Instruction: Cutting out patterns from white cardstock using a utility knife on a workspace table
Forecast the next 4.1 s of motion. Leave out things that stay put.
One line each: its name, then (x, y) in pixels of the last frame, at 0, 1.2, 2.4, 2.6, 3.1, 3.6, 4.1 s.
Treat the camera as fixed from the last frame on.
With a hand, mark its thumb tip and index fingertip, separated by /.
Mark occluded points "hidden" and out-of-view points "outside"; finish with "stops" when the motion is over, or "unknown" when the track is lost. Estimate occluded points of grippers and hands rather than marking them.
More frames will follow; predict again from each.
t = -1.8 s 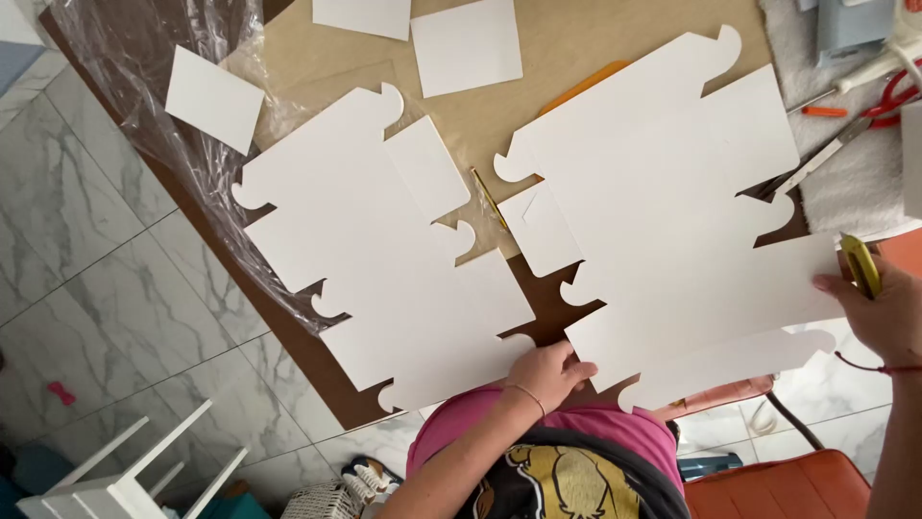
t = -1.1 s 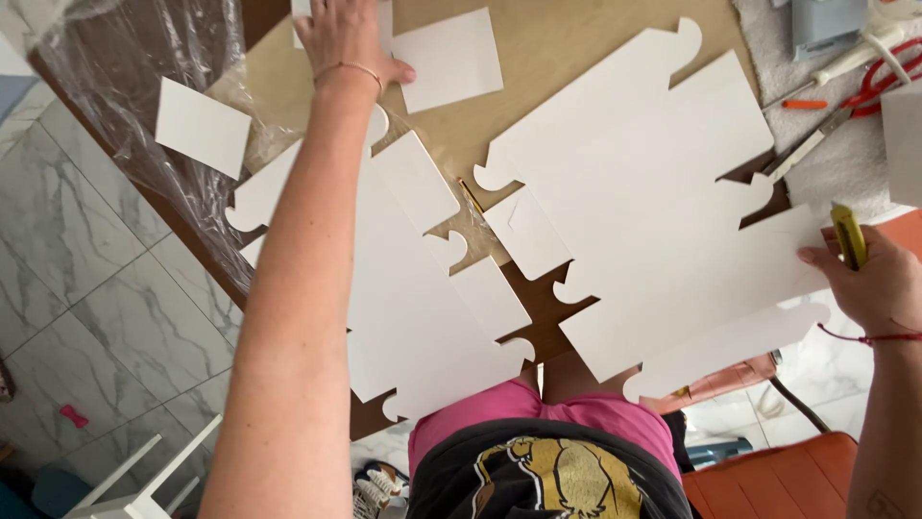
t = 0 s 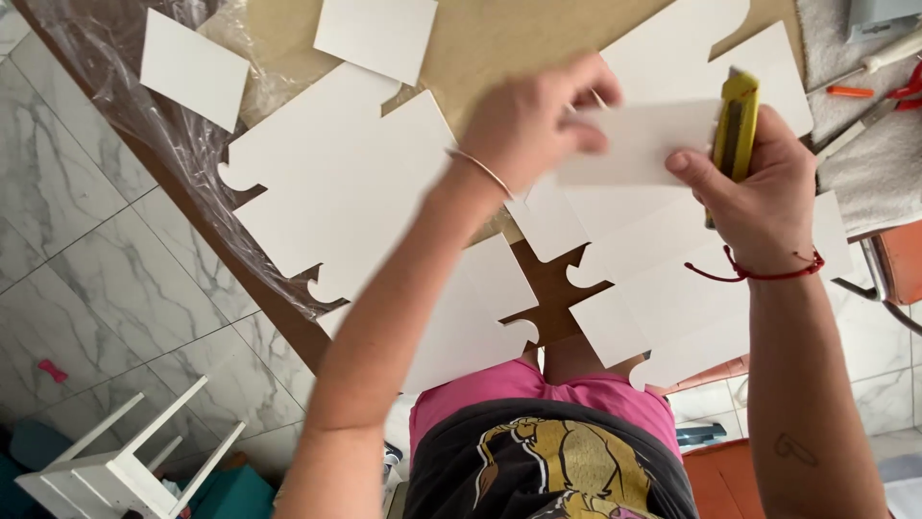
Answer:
yellow utility knife: (733, 137) (698, 130) (732, 114) (726, 114) (725, 115) (726, 116) (742, 118)
rectangular white card: (641, 143) (630, 168) stops
left hand: (598, 148)/(605, 102) (619, 271)/(646, 265) (625, 269)/(616, 198) (625, 270)/(615, 199) (598, 235)/(613, 192) (548, 244)/(593, 182) (564, 233)/(615, 200)
right hand: (671, 151)/(717, 157) (650, 155)/(684, 152) (674, 140)/(702, 134) (674, 141)/(698, 134) (674, 141)/(697, 135) (675, 141)/(698, 137) (685, 143)/(697, 135)

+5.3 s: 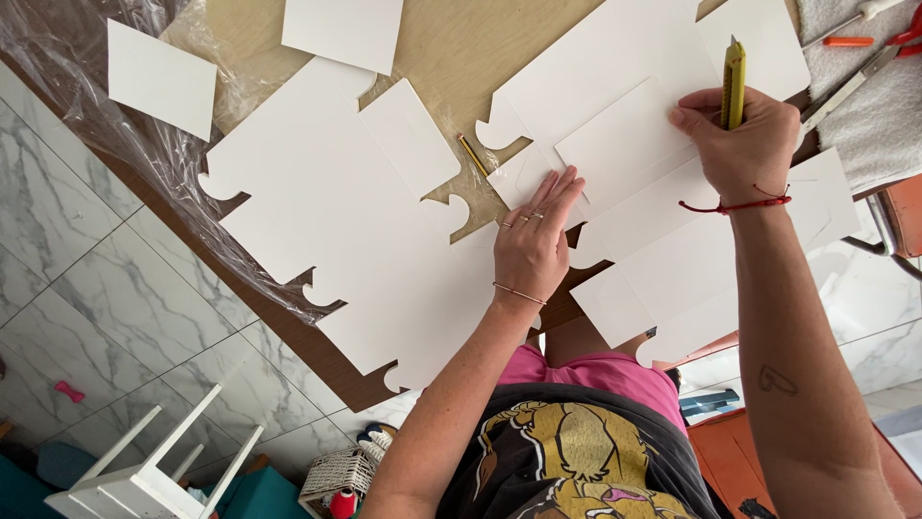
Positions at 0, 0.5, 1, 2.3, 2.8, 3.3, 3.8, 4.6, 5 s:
yellow utility knife: (733, 87) (730, 90) (725, 92) (723, 96) (689, 106) (685, 105) (692, 125) (716, 172) (738, 158)
left hand: (541, 216)/(580, 181) (544, 212)/(582, 181) (549, 210)/(582, 182) (632, 147)/(657, 118) (633, 151)/(656, 122) (630, 150)/(657, 121) (617, 156)/(654, 122) (624, 154)/(655, 124) (629, 159)/(657, 120)
right hand: (677, 112)/(683, 107) (677, 110)/(686, 107) (675, 112)/(685, 109) (709, 115)/(710, 82) (693, 123)/(688, 85) (692, 123)/(683, 86) (700, 145)/(687, 111) (725, 192)/(710, 163) (738, 177)/(729, 165)

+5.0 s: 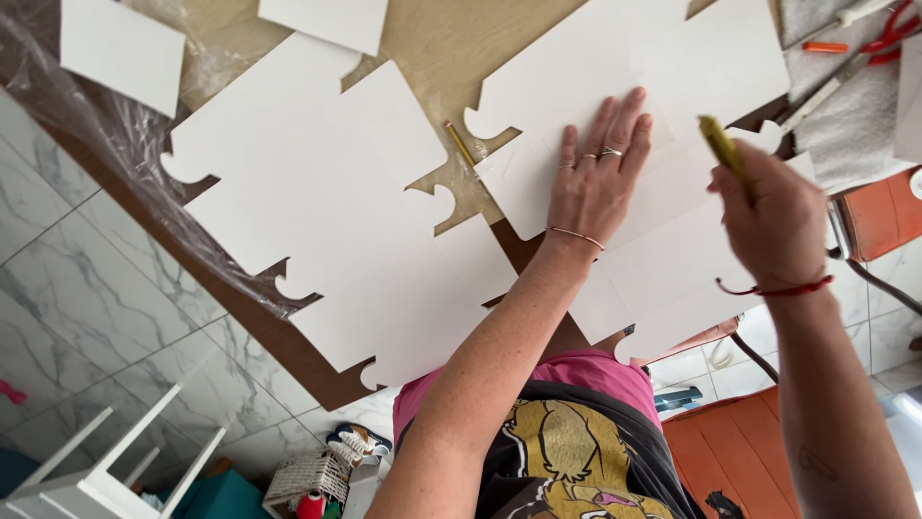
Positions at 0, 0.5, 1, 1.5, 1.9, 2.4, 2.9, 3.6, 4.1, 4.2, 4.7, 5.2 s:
yellow utility knife: (725, 153) (578, 119) (570, 126) (574, 122) (583, 117) (617, 96) (645, 79) (678, 59) (780, 154) (771, 213) (681, 185) (673, 175)
left hand: (618, 151)/(647, 112) (601, 155)/(633, 130) (597, 160)/(633, 134) (598, 156)/(625, 133) (601, 158)/(628, 127) (600, 159)/(629, 125) (598, 159)/(632, 124) (600, 156)/(636, 121) (615, 143)/(655, 113) (608, 153)/(667, 119) (623, 133)/(680, 131) (619, 135)/(680, 127)
right hand: (724, 172)/(715, 159) (606, 90)/(585, 110) (614, 98)/(586, 117) (607, 98)/(589, 110) (628, 88)/(599, 106) (684, 71)/(627, 80) (713, 50)/(658, 62) (743, 41)/(689, 48) (768, 175)/(761, 163) (765, 199)/(768, 200) (659, 209)/(717, 177) (642, 200)/(694, 180)

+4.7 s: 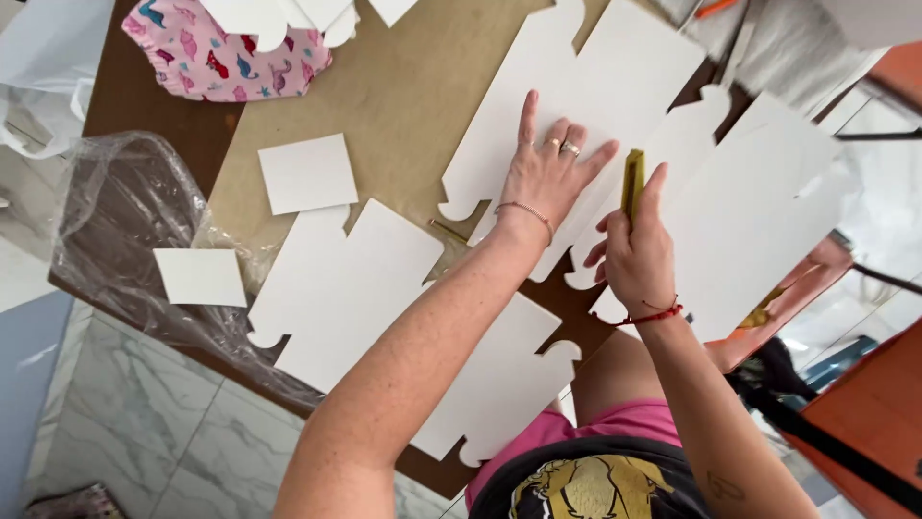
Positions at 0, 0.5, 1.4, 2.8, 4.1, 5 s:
yellow utility knife: (632, 190) (627, 181) (618, 176) (604, 182) (576, 225) (566, 249)
left hand: (566, 167)/(615, 143) (564, 171)/(612, 140) (585, 197)/(614, 139) (585, 180)/(616, 136) (566, 180)/(618, 140) (555, 173)/(618, 138)
right hand: (622, 220)/(663, 168) (611, 215)/(650, 176) (598, 214)/(637, 173) (538, 239)/(615, 188) (531, 282)/(580, 237) (544, 317)/(571, 257)

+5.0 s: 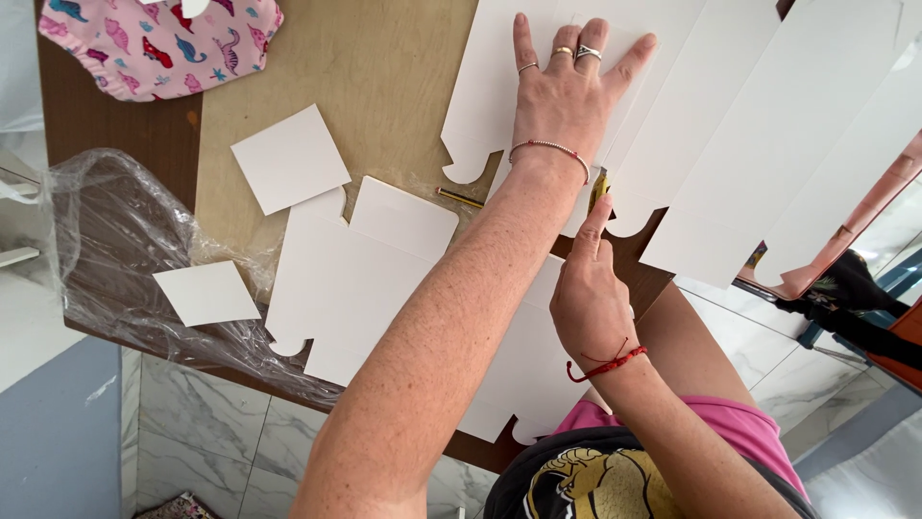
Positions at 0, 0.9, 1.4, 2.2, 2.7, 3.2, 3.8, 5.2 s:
yellow utility knife: (599, 195) (558, 162) (548, 164) (554, 168) (597, 178) (564, 172) (551, 164) (624, 186)
left hand: (571, 103)/(647, 38) (571, 129)/(617, 52) (561, 134)/(614, 57) (549, 127)/(611, 58) (550, 126)/(611, 58) (551, 126)/(612, 56) (551, 126)/(615, 56) (537, 125)/(612, 58)
right hand: (585, 281)/(607, 203) (615, 200)/(564, 159) (615, 195)/(565, 164) (645, 190)/(572, 169) (691, 207)/(615, 182) (633, 203)/(584, 174) (624, 193)/(568, 167) (719, 218)/(642, 190)

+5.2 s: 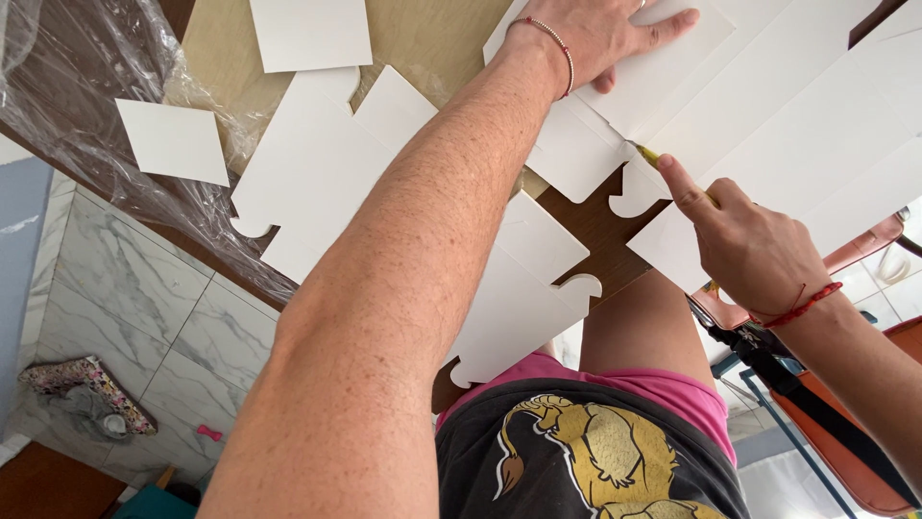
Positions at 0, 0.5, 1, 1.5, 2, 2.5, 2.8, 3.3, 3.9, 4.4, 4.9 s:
yellow utility knife: (650, 156) (659, 153) (835, 76) (824, 34) (802, 43) (820, 53) (818, 52) (820, 55) (825, 55) (741, 68) (720, 58)
large white cardstock box cutout: (728, 65) (728, 65) (728, 65) (728, 65) (736, 72) (749, 74) (762, 72) (765, 72) (771, 69) (768, 55) (768, 55)
rectangular white card: (650, 48) (650, 48) (649, 52) outside outside stops
left hand: (586, 65)/(691, 13) (611, 73)/(707, 8) (658, 79)/(627, 24) outside outside (563, 41)/(599, 16) outside outside (538, 47)/(536, 12) (604, 108)/(630, 65) (664, 112)/(688, 59)
right hand: (726, 215)/(667, 165) (741, 227)/(677, 160) (808, 102)/(790, 93) (800, 61)/(791, 51) (785, 63)/(770, 56) (788, 58)/(778, 65) (786, 59)/(781, 66) (786, 55)/(785, 61) (798, 69)/(793, 68) (729, 116)/(777, 45) (709, 112)/(744, 44)

